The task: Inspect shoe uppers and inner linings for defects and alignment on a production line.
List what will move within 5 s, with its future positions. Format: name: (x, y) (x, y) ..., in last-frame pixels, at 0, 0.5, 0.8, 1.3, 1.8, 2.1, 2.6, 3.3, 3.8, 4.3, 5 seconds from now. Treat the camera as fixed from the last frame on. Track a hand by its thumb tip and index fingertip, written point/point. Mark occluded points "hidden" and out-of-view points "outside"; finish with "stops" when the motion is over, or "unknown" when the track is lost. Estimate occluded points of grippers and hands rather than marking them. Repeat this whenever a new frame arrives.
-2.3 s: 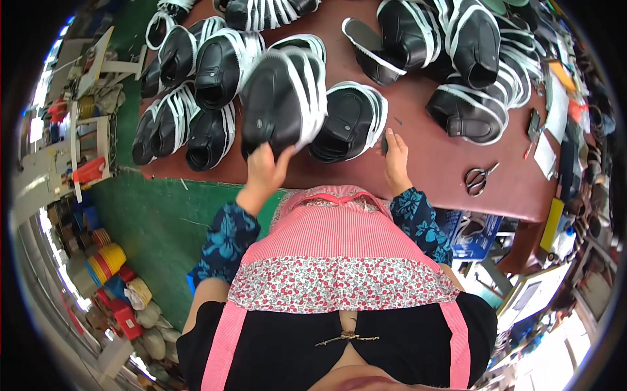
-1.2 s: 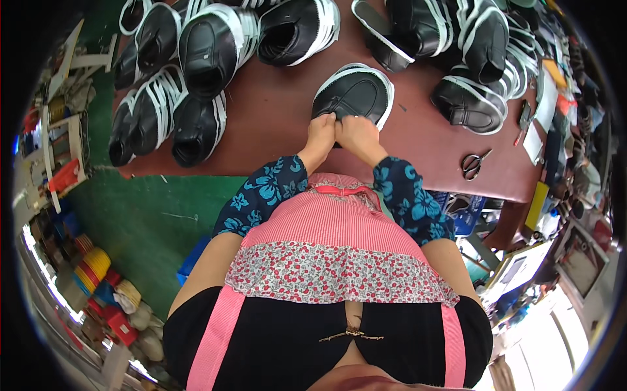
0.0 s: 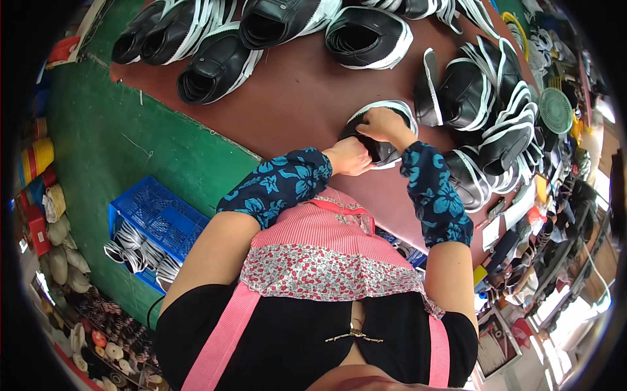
black shoe upper with white trim: (377, 135) (375, 132) (379, 133) (376, 135) (359, 145) (298, 133) (330, 29) (346, 32) stops
black shoe upper with white trim: hidden hidden hidden hidden hidden (362, 147) (362, 147) (322, 139) (284, 105) stops
black shoe upper with white trim: hidden hidden hidden hidden hidden hidden hidden (371, 147) (371, 147) (324, 129) (369, 130)
small dark grey rubbing block: hidden hidden hidden hidden (392, 180) (387, 175) (387, 178) (370, 179) (386, 175) (385, 179) (392, 150)
left hand: (372, 167)/(356, 163) (372, 166)/(356, 160) (376, 170)/(361, 157) (377, 172)/(364, 162) (348, 176)/(345, 168) (319, 148)/(317, 137) (344, 84)/(331, 72) (328, 170)/(328, 170) (277, 147)/(273, 131) (328, 162)/(328, 155) (376, 166)/(367, 156)
right hand: (358, 126)/(368, 125) (372, 121)/(381, 125) (381, 129)/(384, 138) (381, 141)/(384, 148) (399, 176)/(389, 175) (382, 171)/(382, 174) (383, 173)/(383, 175) (361, 177)/(360, 176) (380, 171)/(380, 173) (383, 171)/(383, 172) (392, 144)/(390, 151)

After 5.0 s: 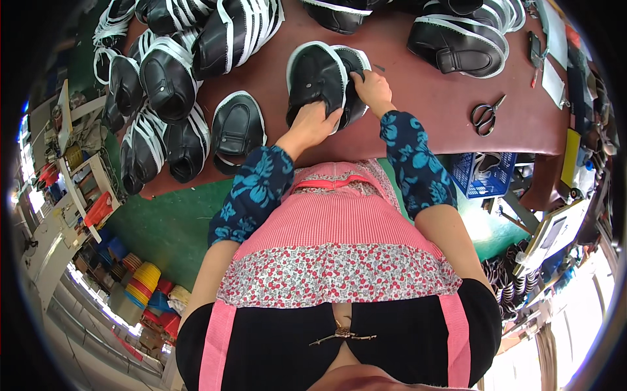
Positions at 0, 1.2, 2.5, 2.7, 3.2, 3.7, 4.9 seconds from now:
black shoe upper with white trim: (315, 83) (320, 91) (328, 93) (218, 83) (215, 31) (208, 41) (212, 43)
black shoe upper with white trim: (353, 83) (352, 82) (350, 81) (251, 60) hidden hidden hidden
black shoe upper with white trim: (336, 14) (336, 14) (336, 14) (336, 14) outside (311, 53) (311, 53)
small dark grey rubbing block: (361, 76) hidden (382, 99) (391, 97) (378, 79) (361, 58) (369, 57)
left hand: (340, 109)/(330, 106) (337, 136)/(331, 125) (337, 136)/(327, 127) (257, 126)/(242, 115) (227, 66)/(216, 58) (204, 61)/(200, 57) (220, 60)/(192, 67)
right hand: (352, 73)/(362, 78) (356, 78)/(366, 81) (385, 86)/(380, 93) (390, 83)/(384, 91) (302, 20)/(309, 16) (354, 49)/(361, 48) (368, 42)/(365, 52)

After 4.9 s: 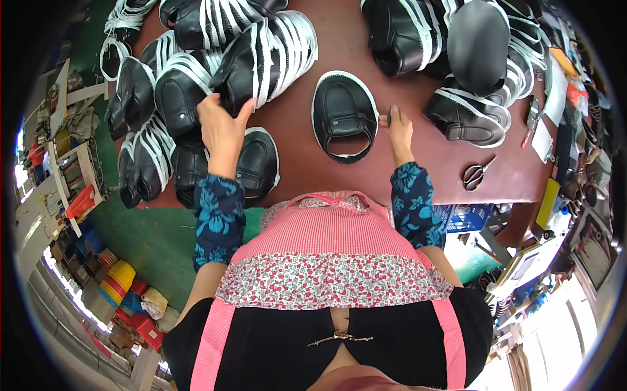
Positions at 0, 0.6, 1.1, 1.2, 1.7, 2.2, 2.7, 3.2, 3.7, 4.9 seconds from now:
black shoe upper with white trim: (345, 115) (334, 133) (327, 136) (330, 147) (248, 174) (245, 159) stops
stack of black shoe uppers with white trim: (480, 41) (480, 41) (480, 41) (480, 41) (480, 41) (480, 41) (480, 41) (480, 41) (484, 33) (398, 176)
black shoe upper with white trim: hidden hidden hidden hidden hidden hidden (487, 53) (487, 53) (491, 45) (384, 175)
small dark grey rubbing block: (389, 118) (399, 145) (405, 164) (406, 168) (387, 175) (383, 174) (392, 169) (409, 165) hidden hidden
left hand: (256, 102)/(225, 101) (341, 187)/(344, 163) (330, 187)/(328, 180) (325, 190)/(324, 186) (244, 223)/(243, 217) (203, 129)/(195, 122) (190, 119)/(178, 117) (415, 102)/(407, 73) outside (374, 200)/(367, 195)
right hand: (392, 105)/(385, 111) (310, 145)/(319, 142) (408, 141)/(405, 137) (412, 160)/(407, 160) (393, 161)/(387, 169) (392, 160)/(386, 166) (391, 163)/(389, 166) (409, 160)/(406, 161) (489, 79)/(492, 77) (391, 191)/(389, 187)

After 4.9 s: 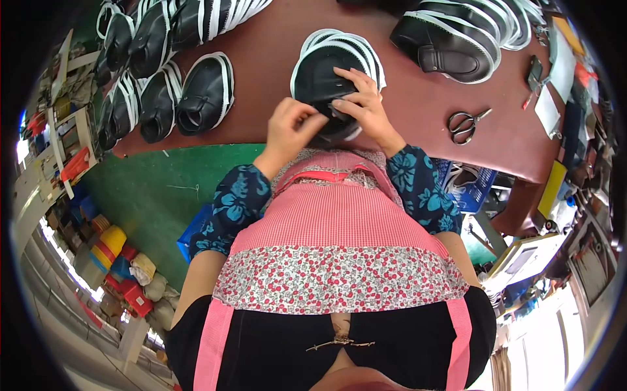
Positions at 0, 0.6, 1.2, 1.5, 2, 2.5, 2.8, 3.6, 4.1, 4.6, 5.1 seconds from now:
black shoe upper with white trim: (331, 90) (336, 91) (324, 89) (328, 87) (320, 100) (301, 132) (306, 123) (297, 22) stops
black shoe upper with white trim: hidden hidden hidden hidden hidden (336, 90) (336, 88) (340, 91) (338, 88) (335, 94) (313, 119)
small dark grey rubbing block: hidden (387, 71) (388, 67) (388, 66) (389, 63) (382, 100) (369, 102) (374, 89) (374, 67) (374, 47) (394, 90)
left hand: (317, 117)/(310, 113) (360, 136)/(343, 124) (344, 131)/(339, 123) (341, 130)/(339, 116) (309, 141)/(311, 134) (315, 152)/(313, 140) (324, 156)/(316, 146) (364, 138)/(355, 124) (368, 122)/(363, 115) (336, 134)/(332, 128) (343, 152)/(336, 142)
right hand: (338, 107)/(339, 106) (370, 67)/(367, 72) (321, 45)/(329, 46) (327, 46)/(337, 45) (379, 57)/(384, 63) (380, 78)/(376, 87) (365, 88)/(370, 97) (369, 78)/(377, 75) (316, 77)/(322, 70) (367, 39)/(372, 44) (386, 80)/(381, 85)

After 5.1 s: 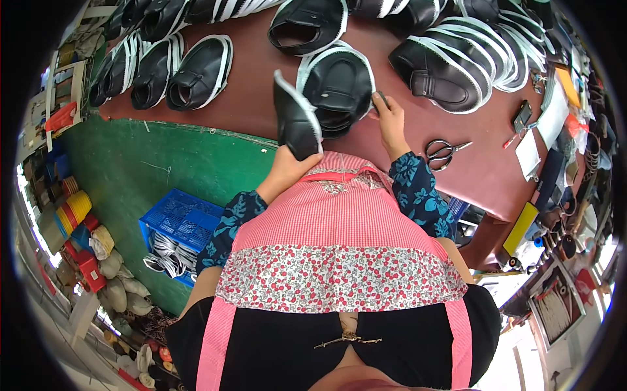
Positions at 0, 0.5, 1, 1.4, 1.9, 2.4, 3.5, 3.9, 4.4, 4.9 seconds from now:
stack of black shoe uppers with white trim: (337, 88) (337, 88) (329, 95) (333, 98) stops
black shoe upper with white trim: (297, 117) (316, 108) (192, 74) stops
black shoe upper with white trim: (337, 92) (337, 92) (325, 102) (334, 102) stops
black-handled scissors: (445, 152) (445, 152) (445, 152) (445, 152) (445, 152) (443, 153) (351, 110) (366, 121) (348, 115) (433, 148)
small dark grey rubbing block: (380, 101) (364, 104) (358, 85) (370, 77) (375, 96) stops
left hand: (319, 154)/(314, 143) (316, 153)/(307, 139) (196, 107)/(193, 96) (303, 128)/(299, 119) (312, 122)/(303, 114) (318, 106)/(311, 111) (297, 101)/(299, 104) (311, 111)/(312, 110) (303, 108)/(303, 108) (310, 127)/(305, 132)
right hand: (375, 94)/(370, 98) (352, 101)/(353, 102) (359, 85)/(360, 92) (369, 77)/(371, 84) (401, 110)/(405, 110) (440, 147)/(445, 159) (371, 114)/(374, 99) (383, 134)/(386, 115) (367, 121)/(368, 105) (433, 149)/(439, 140)

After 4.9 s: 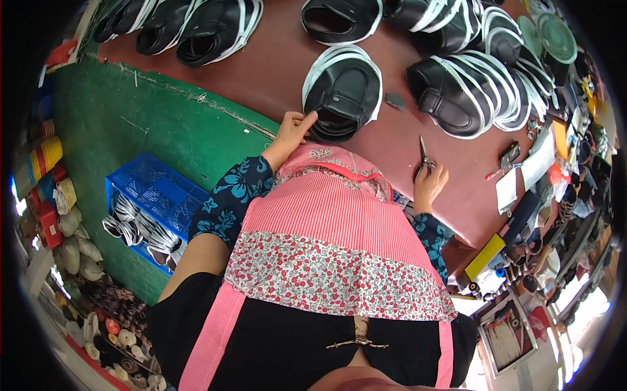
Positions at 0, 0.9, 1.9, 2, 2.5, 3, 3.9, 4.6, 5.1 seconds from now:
black shoe upper with white trim: (341, 99) (350, 106) (334, 88) (336, 89) (335, 92) (318, 93) (276, 105) (285, 99) (290, 100)
small dark grey rubbing block: (395, 101) hidden (347, 121) (349, 125) (358, 137) (392, 122) (376, 113) hidden hidden
left hand: (315, 114)/(306, 118) (330, 117)/(312, 97) (339, 134)/(338, 117) (338, 136)/(340, 124) (336, 137)/(337, 129) (307, 129)/(309, 121) (287, 129)/(290, 122) (298, 119)/(306, 106) (304, 123)/(307, 112)
right hand: (426, 165)/(433, 158) (330, 122)/(345, 125) (353, 114)/(352, 120) (349, 120)/(349, 126) (353, 135)/(358, 136) (391, 115)/(382, 123) (375, 103)/(368, 107) (314, 99)/(322, 98) (318, 102)/(326, 102)

